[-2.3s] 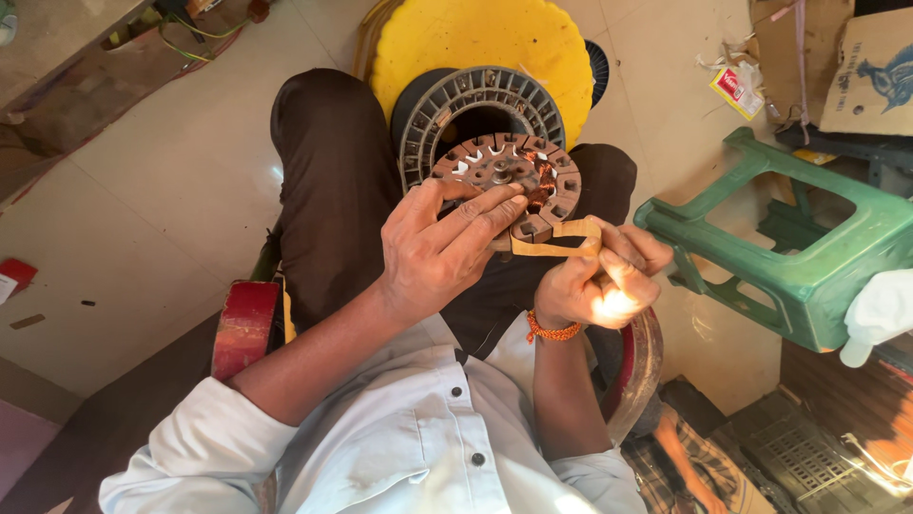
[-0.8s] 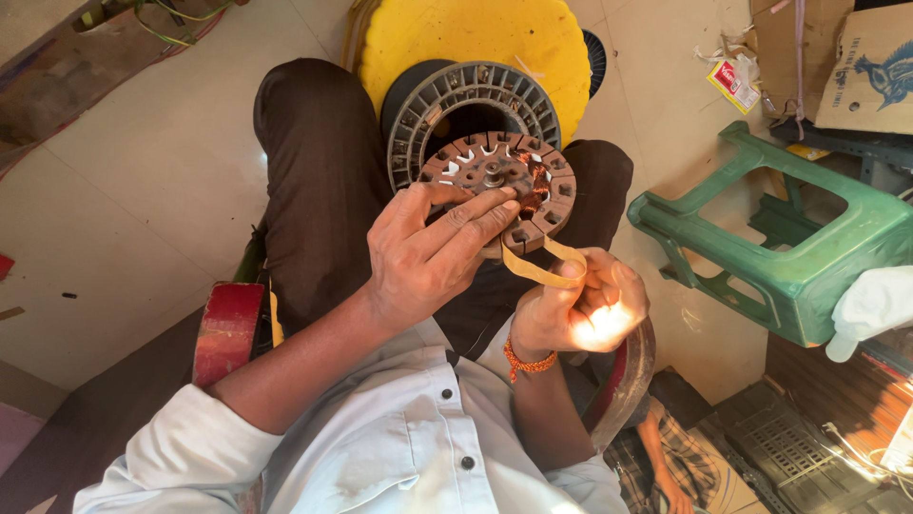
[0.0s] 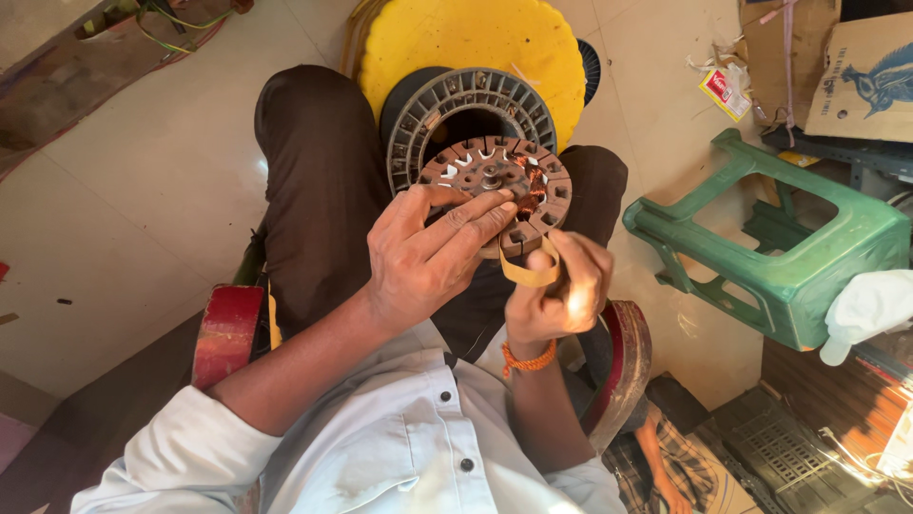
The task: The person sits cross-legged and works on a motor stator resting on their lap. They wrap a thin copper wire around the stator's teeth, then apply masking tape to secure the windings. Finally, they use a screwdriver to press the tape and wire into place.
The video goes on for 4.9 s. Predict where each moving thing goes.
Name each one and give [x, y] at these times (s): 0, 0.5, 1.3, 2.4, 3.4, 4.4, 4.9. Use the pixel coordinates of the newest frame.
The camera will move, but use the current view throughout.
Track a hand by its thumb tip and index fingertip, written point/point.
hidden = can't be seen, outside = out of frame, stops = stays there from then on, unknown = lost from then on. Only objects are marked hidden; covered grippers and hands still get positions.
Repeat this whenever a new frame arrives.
tan paper strip: [529, 267] [555, 283] [550, 270] [516, 262] [524, 260] [509, 263] [508, 258]
left hand: [478, 237]/[509, 203] [486, 226]/[516, 196] [497, 217]/[520, 191] [460, 230]/[487, 196] [476, 237]/[492, 201] [470, 244]/[487, 203] [463, 240]/[486, 200]
right hand: [541, 251]/[569, 239] [563, 288]/[596, 244] [546, 264]/[584, 251] [542, 262]/[543, 250] [562, 266]/[564, 255] [524, 252]/[527, 255] [525, 248]/[525, 249]

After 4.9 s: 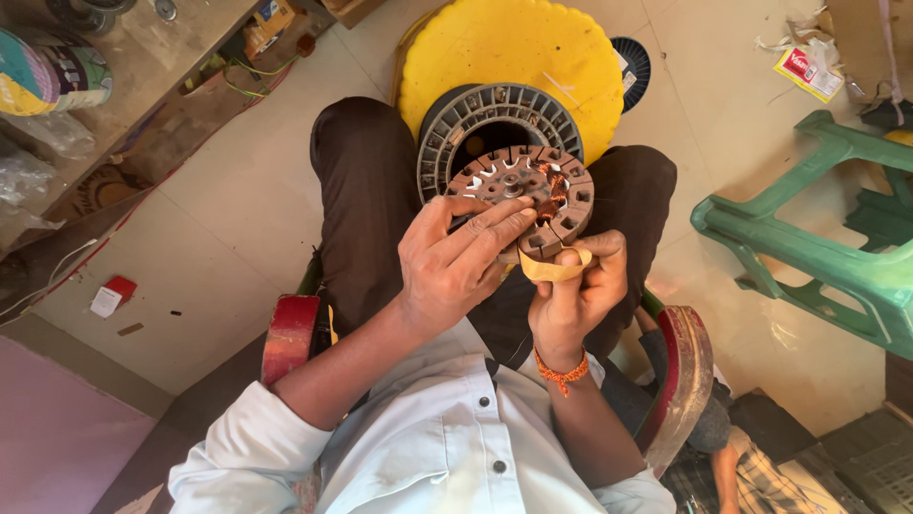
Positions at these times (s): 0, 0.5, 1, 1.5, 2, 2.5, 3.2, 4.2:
tan paper strip: [555, 264] [538, 272] [533, 272] [540, 271] [540, 260] [548, 251] [557, 254] [541, 248]
right hand: [571, 253]/[573, 255] [553, 255]/[557, 260] [550, 257]/[552, 263] [551, 255]/[556, 261] [598, 209]/[606, 195] [601, 203]/[603, 205] [624, 182]/[629, 175] [577, 256]/[586, 253]

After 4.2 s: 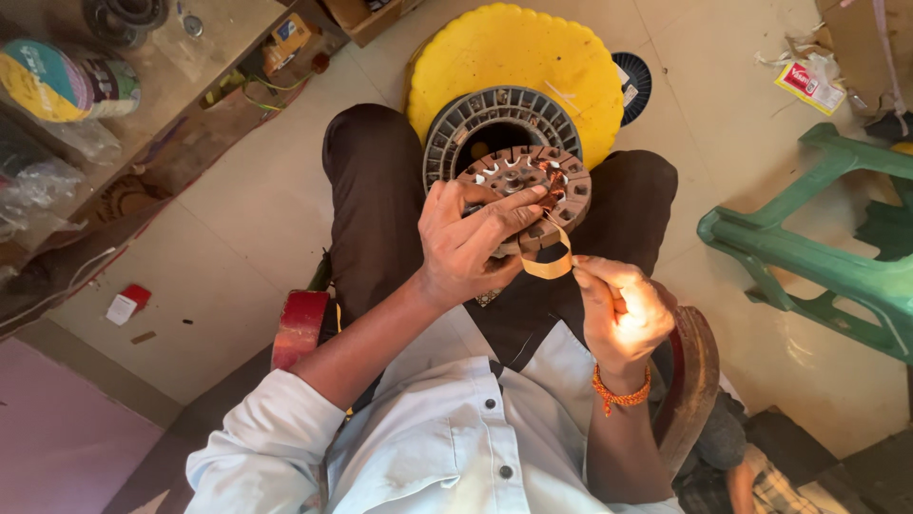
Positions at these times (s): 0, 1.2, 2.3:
round slotted motor stator: [524, 196] [523, 180] [527, 152]
tan paper strip: [546, 254] [548, 229] [558, 190]
left hand: [520, 239]/[531, 209] [525, 216]/[527, 187] [511, 243]/[528, 218]
right hand: [582, 263]/[592, 260] [541, 264]/[544, 254] [548, 235]/[542, 224]

